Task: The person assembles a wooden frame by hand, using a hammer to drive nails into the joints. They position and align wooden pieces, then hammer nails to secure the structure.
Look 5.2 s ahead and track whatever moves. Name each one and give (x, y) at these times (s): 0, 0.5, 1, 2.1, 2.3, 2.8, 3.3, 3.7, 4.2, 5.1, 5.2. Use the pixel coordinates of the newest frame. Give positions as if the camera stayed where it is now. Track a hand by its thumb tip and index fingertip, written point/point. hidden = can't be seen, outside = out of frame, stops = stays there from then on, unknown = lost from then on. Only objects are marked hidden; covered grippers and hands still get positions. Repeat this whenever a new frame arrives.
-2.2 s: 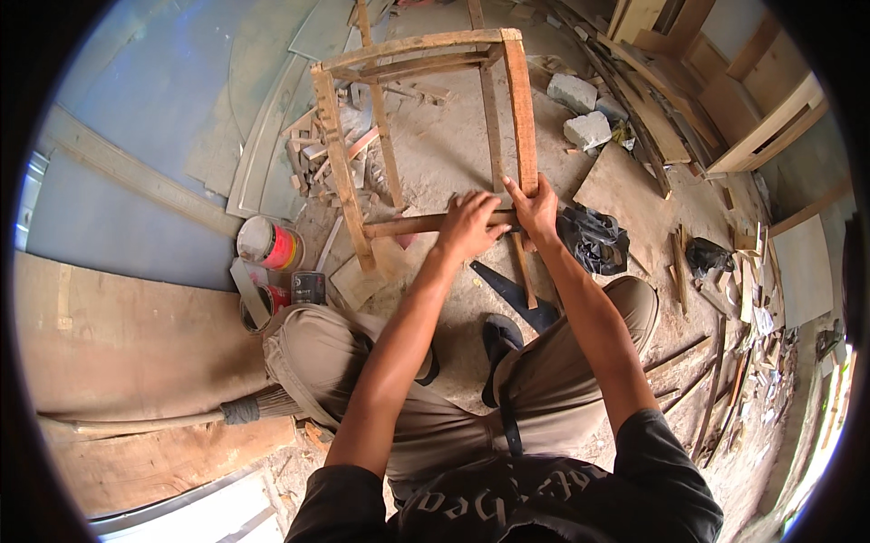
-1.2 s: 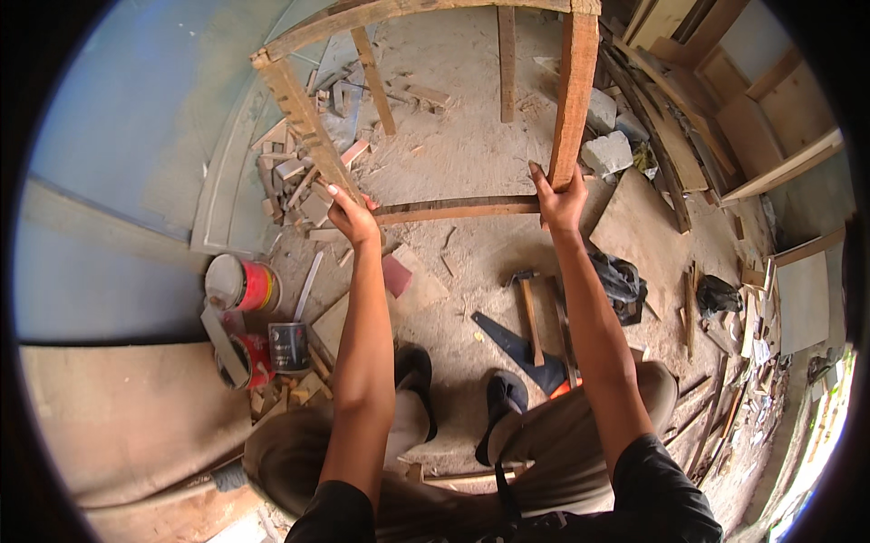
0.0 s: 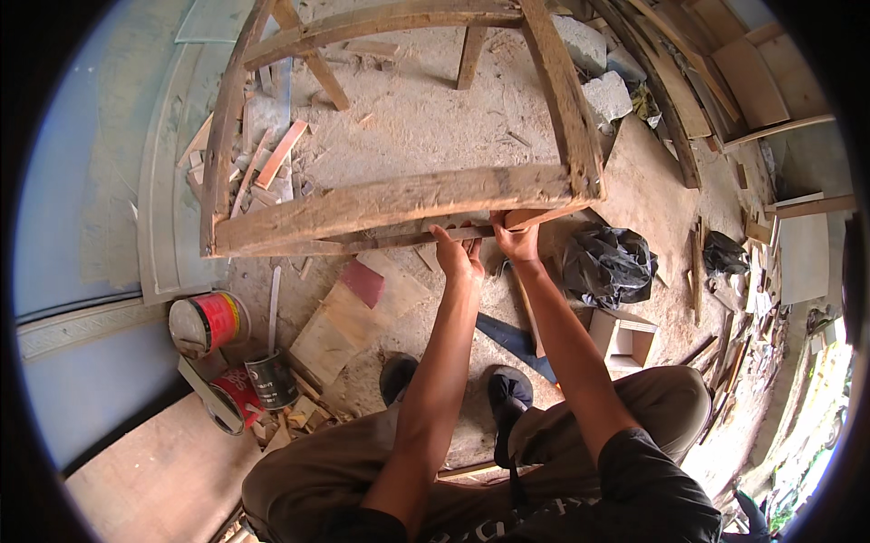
wooden chair frame: (405, 143) (407, 151) (420, 133) (391, 146) (382, 144) (383, 145) (384, 144) (398, 143) (389, 143) (387, 145) (399, 142)
left hand: (428, 227)/(451, 224) (431, 225)/(450, 220) (427, 221)/(452, 223) (418, 216)/(446, 202) (416, 219)/(446, 208) (418, 220)/(448, 209) (417, 222)/(449, 211) (416, 222)/(448, 213) (415, 223)/(450, 213) (464, 226)/(465, 232) (474, 230)/(465, 235)
right hand: (492, 213)/(499, 211) (490, 228)/(496, 218) (664, 128)/(697, 91) (531, 80)/(536, 112) (524, 76)/(530, 107) (525, 75)/(531, 105) (533, 79)/(538, 108) (543, 79)/(545, 110) (539, 81)/(540, 114) (535, 79)/(541, 108) (543, 80)/(543, 110)

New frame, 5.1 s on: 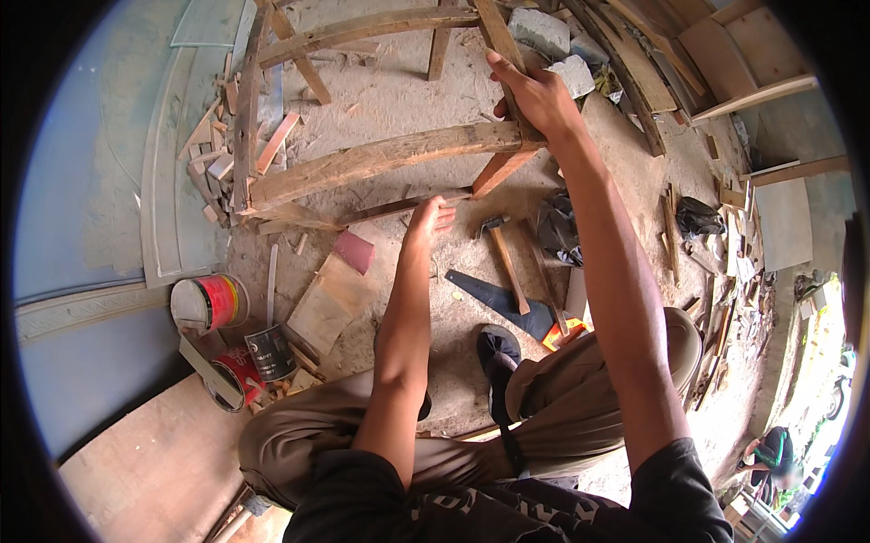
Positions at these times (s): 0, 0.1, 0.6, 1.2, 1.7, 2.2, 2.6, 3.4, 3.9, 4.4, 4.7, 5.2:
wooden chair frame: (378, 115) (387, 113) (383, 109) (374, 123) (374, 124) (374, 123) (370, 103) (350, 11) outside (264, 28) (253, 30) (228, 58)
dark wooden crossbar: (405, 205) (409, 205) (407, 205) (398, 209) (400, 208) (403, 208) (401, 202) (365, 130) (348, 106) (328, 100) (323, 111) (307, 124)
left hand: (445, 197)/(447, 205) (454, 199)/(446, 206) (464, 202)/(455, 195) (453, 205)/(445, 198) (459, 207)/(449, 200) (481, 200)/(463, 194) (480, 197)/(464, 191) (481, 128)/(452, 127) (472, 89)/(446, 97) (422, 46)/(414, 61) (410, 80)/(398, 45) (389, 85)/(331, 34)
right hand: (489, 57)/(499, 82) (495, 58)/(501, 84) (561, 92)/(507, 93) (477, 198)/(474, 186) (478, 200)/(477, 186) (478, 199)/(481, 189) (479, 192)/(481, 168) (459, 142)/(478, 95) (447, 109)/(466, 54) (421, 80)/(421, 20) (418, 87)/(411, 25) (407, 91)/(395, 32)

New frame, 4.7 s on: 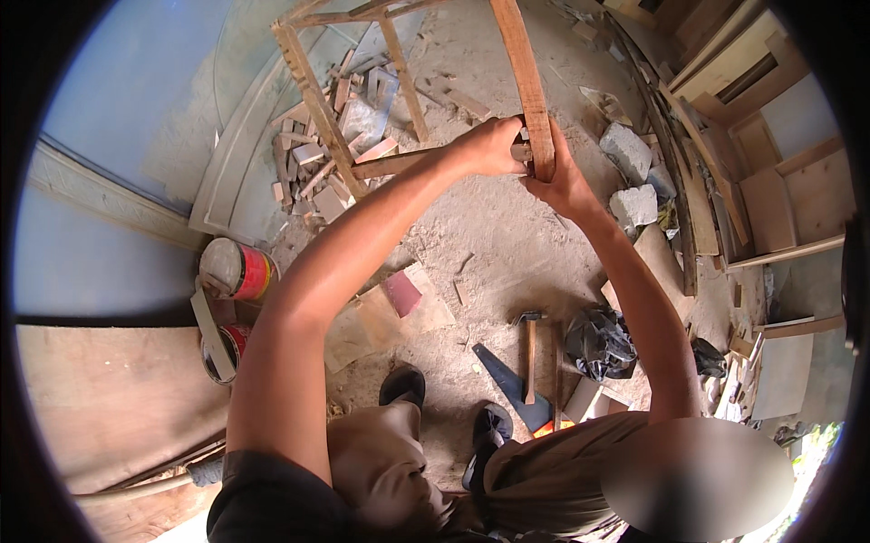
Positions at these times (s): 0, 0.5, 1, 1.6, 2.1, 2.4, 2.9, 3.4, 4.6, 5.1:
wooden chair frame: (411, 48) (377, 60) (395, 59) (398, 53) (410, 53) (424, 49) (425, 48) (407, 53) (462, 154) (465, 173)
dark wooden crossbar: (438, 157) (422, 164) (430, 164) (429, 154) (436, 163) (434, 151) (429, 151) (421, 160) (455, 265) (454, 262)
left hand: (524, 167)/(524, 129) (506, 164)/(482, 95) (511, 167)/(527, 102) (509, 155)/(526, 96) (511, 177)/(506, 132) (514, 166)/(509, 140) (505, 172)/(504, 147) (532, 111)/(507, 147) (539, 281)/(516, 256) (523, 295)/(513, 263)
right hand: (529, 177)/(544, 118) (516, 175)/(528, 118) (521, 183)/(533, 121) (517, 181)/(533, 118) (520, 191)/(544, 131) (518, 188)/(545, 127) (517, 191)/(544, 129) (507, 190)/(532, 131) (593, 271)/(584, 256) (543, 282)/(550, 259)

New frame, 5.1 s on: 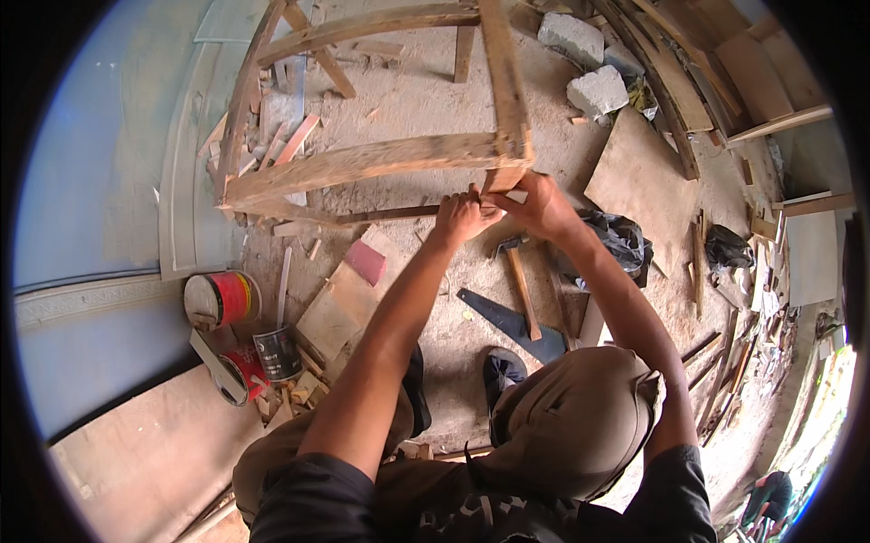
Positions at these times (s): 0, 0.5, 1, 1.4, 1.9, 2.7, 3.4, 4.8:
left hand: (497, 222)/(475, 191) (465, 219)/(455, 206) (464, 218)/(451, 209) (470, 221)/(452, 206) (480, 232)/(456, 209) (497, 215)/(477, 204) (491, 205)/(479, 195) (483, 201)/(475, 186)
right hand: (495, 206)/(498, 176) (496, 209)/(495, 182) (496, 212)/(499, 189) (494, 212)/(499, 196) (494, 214)/(498, 197) (491, 212)/(493, 191) (493, 215)/(498, 200) (496, 18)/(477, 20)

